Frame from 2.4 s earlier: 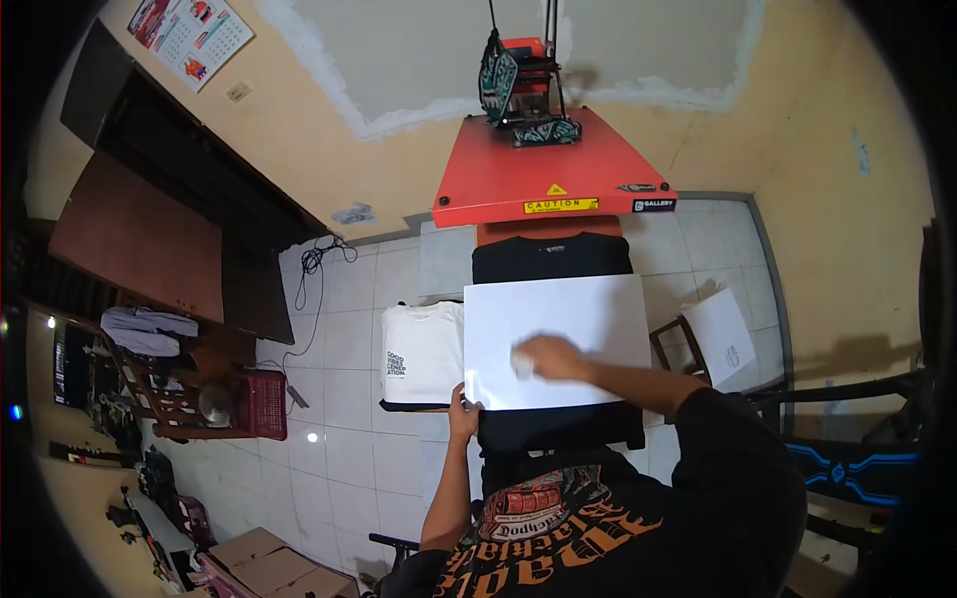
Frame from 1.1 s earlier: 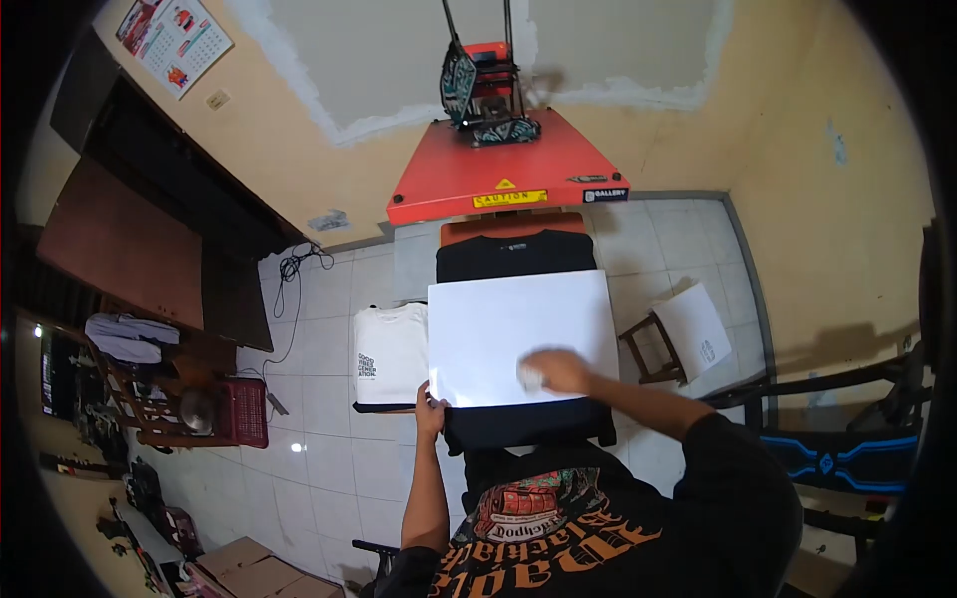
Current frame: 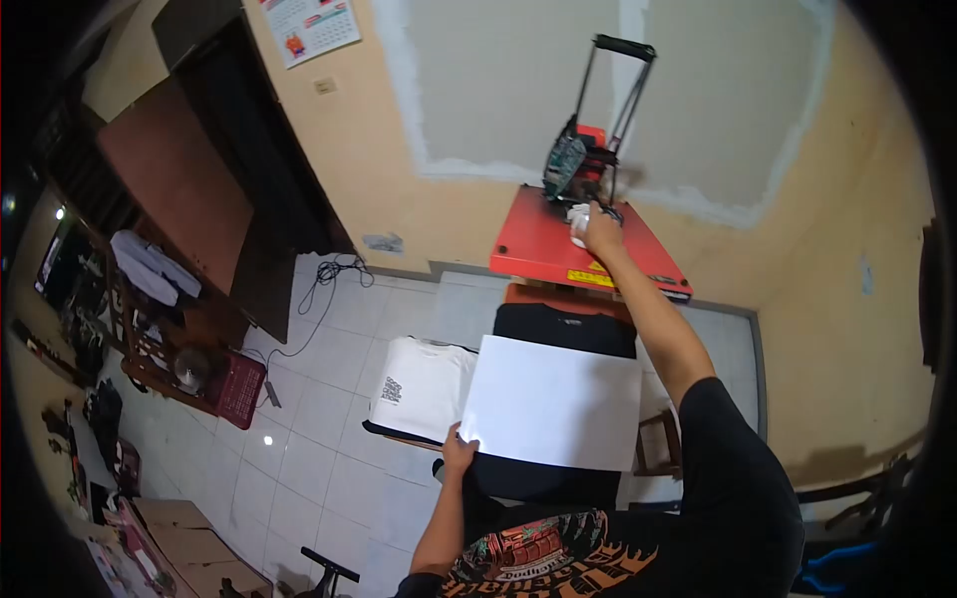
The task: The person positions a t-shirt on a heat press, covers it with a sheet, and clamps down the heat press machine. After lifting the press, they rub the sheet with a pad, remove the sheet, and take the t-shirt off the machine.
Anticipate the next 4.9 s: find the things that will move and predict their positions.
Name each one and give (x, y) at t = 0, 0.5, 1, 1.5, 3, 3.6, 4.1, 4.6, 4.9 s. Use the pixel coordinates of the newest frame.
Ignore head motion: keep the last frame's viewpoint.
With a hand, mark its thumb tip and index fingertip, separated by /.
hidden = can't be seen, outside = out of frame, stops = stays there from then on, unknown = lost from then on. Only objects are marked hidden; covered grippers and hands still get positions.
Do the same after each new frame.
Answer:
glossy white cover sheet: (553, 404) (553, 404) (558, 405) (573, 407) (677, 528) (641, 568) (649, 571) (649, 553) (626, 571)
left hand: (476, 440)/(458, 422) (477, 435)/(461, 425) (480, 427)/(474, 399) (503, 430)/(498, 415) (567, 394)/(561, 365) (628, 503)/(639, 481) (556, 418)/(546, 394) (459, 494)/(443, 481) (488, 540)/(477, 528)
right hand: (572, 233)/(591, 204) (495, 380)/(501, 366) (481, 403)/(505, 390) (536, 399)/(535, 404) (711, 538)/(714, 536) (666, 584)/(670, 583) (678, 585)/(684, 583) (666, 573)/(671, 568) (623, 584)/(628, 575)

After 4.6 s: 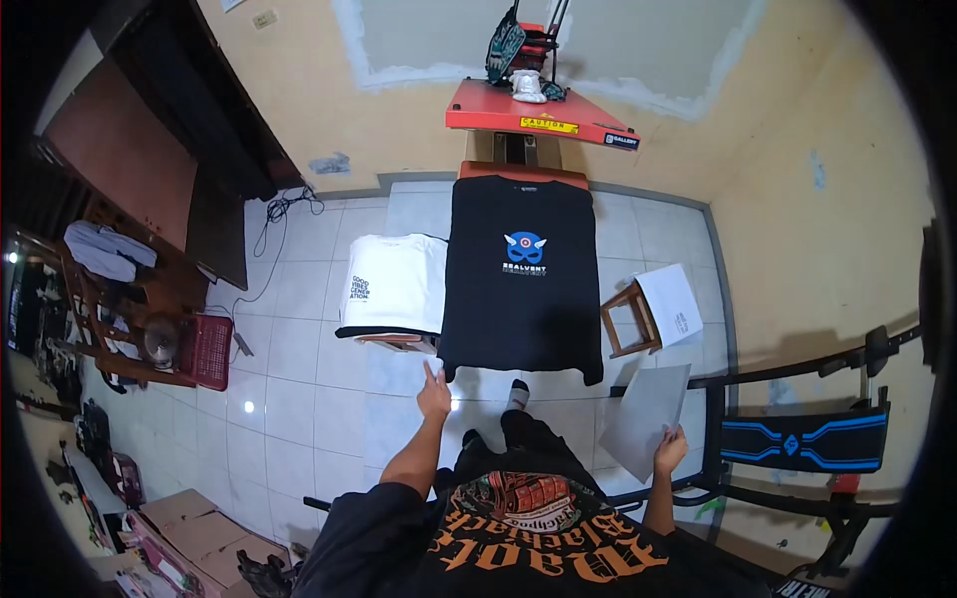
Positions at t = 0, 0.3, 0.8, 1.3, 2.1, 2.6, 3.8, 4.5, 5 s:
glossy white cover sheet: (644, 419) (629, 438) (557, 427) (479, 380) (555, 63) (542, 77) (540, 90) stops
left hand: (443, 371)/(425, 363) (483, 412)/(469, 406) (550, 434)/(548, 420) (358, 398)/(356, 404) (429, 68)/(424, 71) (452, 80)/(451, 84) (456, 94)/(451, 93) (499, 275)/(487, 250) (485, 187)/(470, 179)
right hand: (669, 430)/(672, 425) (632, 438)/(634, 428) (580, 454)/(592, 416) (618, 385)/(609, 373) (665, 114)/(665, 106) (620, 97)/(620, 94) (619, 118)/(620, 115) (552, 279)/(569, 260) (554, 191)/(568, 181)

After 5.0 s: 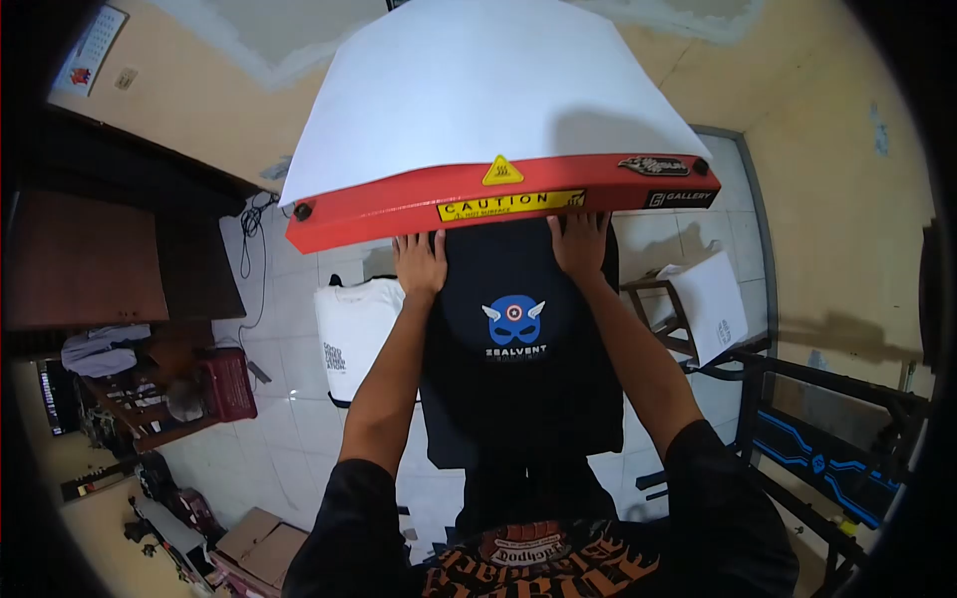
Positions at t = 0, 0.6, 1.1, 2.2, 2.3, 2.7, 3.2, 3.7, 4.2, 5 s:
black t-shirt with blue mask print: (517, 338) (517, 338) (517, 338) (517, 338) (517, 338) (517, 338) (516, 340) (518, 357) (518, 511) outside
left hand: (441, 233)/(419, 217) (436, 392)/(412, 372) (422, 439)/(437, 449) (470, 419)/(452, 396) (453, 424)/(432, 401) (485, 379)/(462, 351) (399, 375)/(429, 377) (407, 371)/(410, 365) (313, 450)/(312, 435) unknown
right hand: (550, 217)/(573, 192) (574, 402)/(594, 371) (462, 350)/(462, 314) (559, 391)/(580, 362) (590, 390)/(614, 365) (558, 367)/(578, 337) (635, 348)/(618, 352) (638, 348)/(626, 342) (730, 384)/(730, 361) unknown

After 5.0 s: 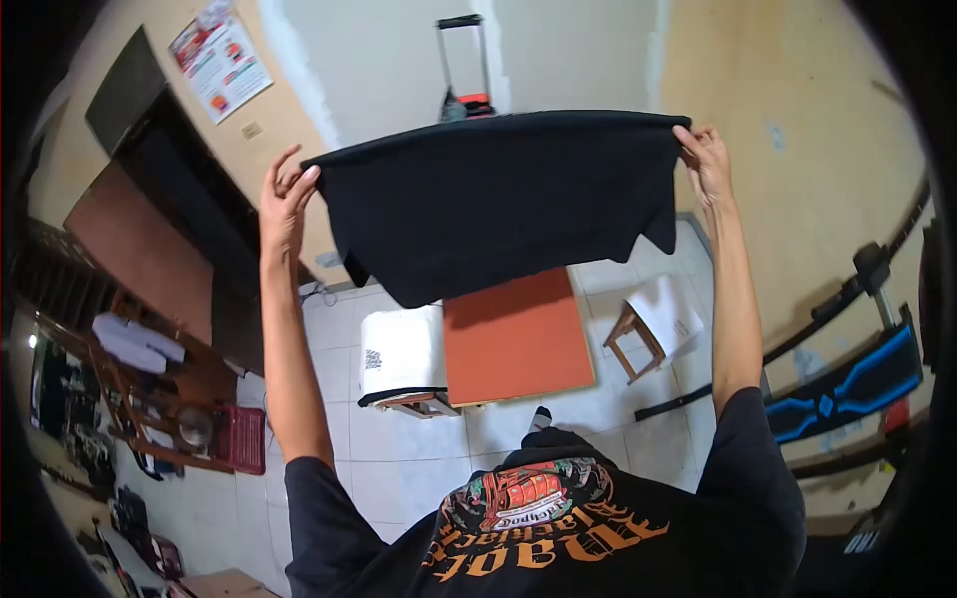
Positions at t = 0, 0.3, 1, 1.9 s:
black t-shirt with blue mask print: (501, 194) (554, 255) (701, 278) (660, 317)
left hand: (312, 172)/(300, 158) (403, 202)/(401, 192) (660, 207)/(664, 206) (616, 275)/(611, 271)
right hand: (679, 132)/(688, 120) (717, 229)/(725, 213) (770, 327)/(765, 327) (682, 378)/(689, 382)

